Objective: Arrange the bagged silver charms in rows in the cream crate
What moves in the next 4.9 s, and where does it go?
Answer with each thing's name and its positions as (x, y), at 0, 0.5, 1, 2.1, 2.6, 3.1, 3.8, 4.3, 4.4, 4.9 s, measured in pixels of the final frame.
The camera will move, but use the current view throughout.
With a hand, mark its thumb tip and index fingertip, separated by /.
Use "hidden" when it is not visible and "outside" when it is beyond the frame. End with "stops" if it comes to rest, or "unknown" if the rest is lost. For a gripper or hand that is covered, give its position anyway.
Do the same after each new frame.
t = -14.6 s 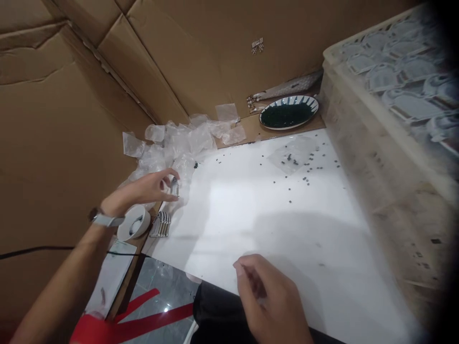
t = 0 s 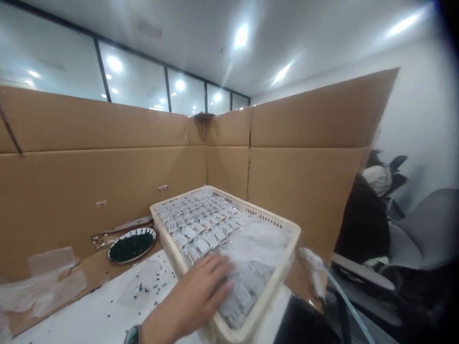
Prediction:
translucent plastic sheet: (258, 244) (245, 248) (247, 252) stops
bagged silver charm: hidden hidden hidden hidden hidden hidden hidden (236, 209) (248, 204) (264, 217)
left hand: (230, 285)/(237, 269) (225, 288)/(233, 269) (227, 292)/(232, 265) (220, 294)/(229, 269) (218, 290)/(218, 256) (216, 294)/(217, 261) (220, 294)/(227, 275) stops

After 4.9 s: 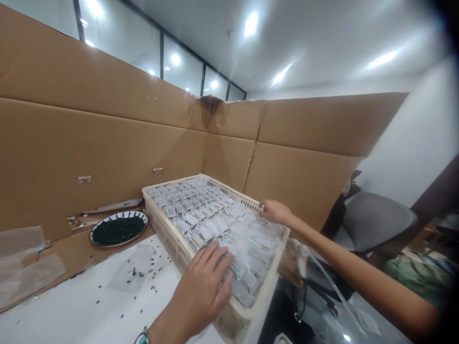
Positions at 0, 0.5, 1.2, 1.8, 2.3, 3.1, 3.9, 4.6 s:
bagged silver charm: (261, 207) (245, 202) (223, 204) hidden hidden hidden hidden hidden
right hand: (261, 213)/(260, 208) (251, 205)/(244, 201) (220, 206)/(223, 205) (219, 202)/(226, 200) (217, 219)/(225, 221) (195, 214)/(198, 212) (239, 194)/(243, 194) (248, 207)/(247, 206)

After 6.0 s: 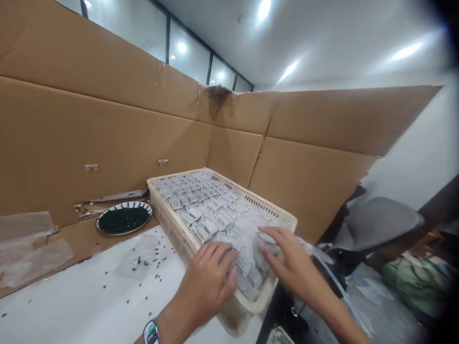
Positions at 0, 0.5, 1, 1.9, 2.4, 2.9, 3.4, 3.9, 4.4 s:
bagged silver charm: hidden hidden hidden (208, 193) (252, 234) (248, 240) (245, 241) (249, 241) (257, 245)
left hand: (234, 272)/(241, 256) (234, 271)/(240, 257) (234, 272)/(241, 257) (235, 272)/(240, 256) (234, 271)/(240, 257) (234, 272)/(241, 257) (234, 273)/(239, 252) (231, 270)/(236, 242) (229, 270)/(236, 245)
right hand: (261, 247)/(256, 235) (244, 243)/(240, 244) (218, 193)/(216, 194) (210, 192)/(209, 189) (257, 230)/(259, 231) (253, 238)/(254, 239) (250, 237)/(253, 243) (253, 239)/(251, 251) (267, 246)/(260, 254)

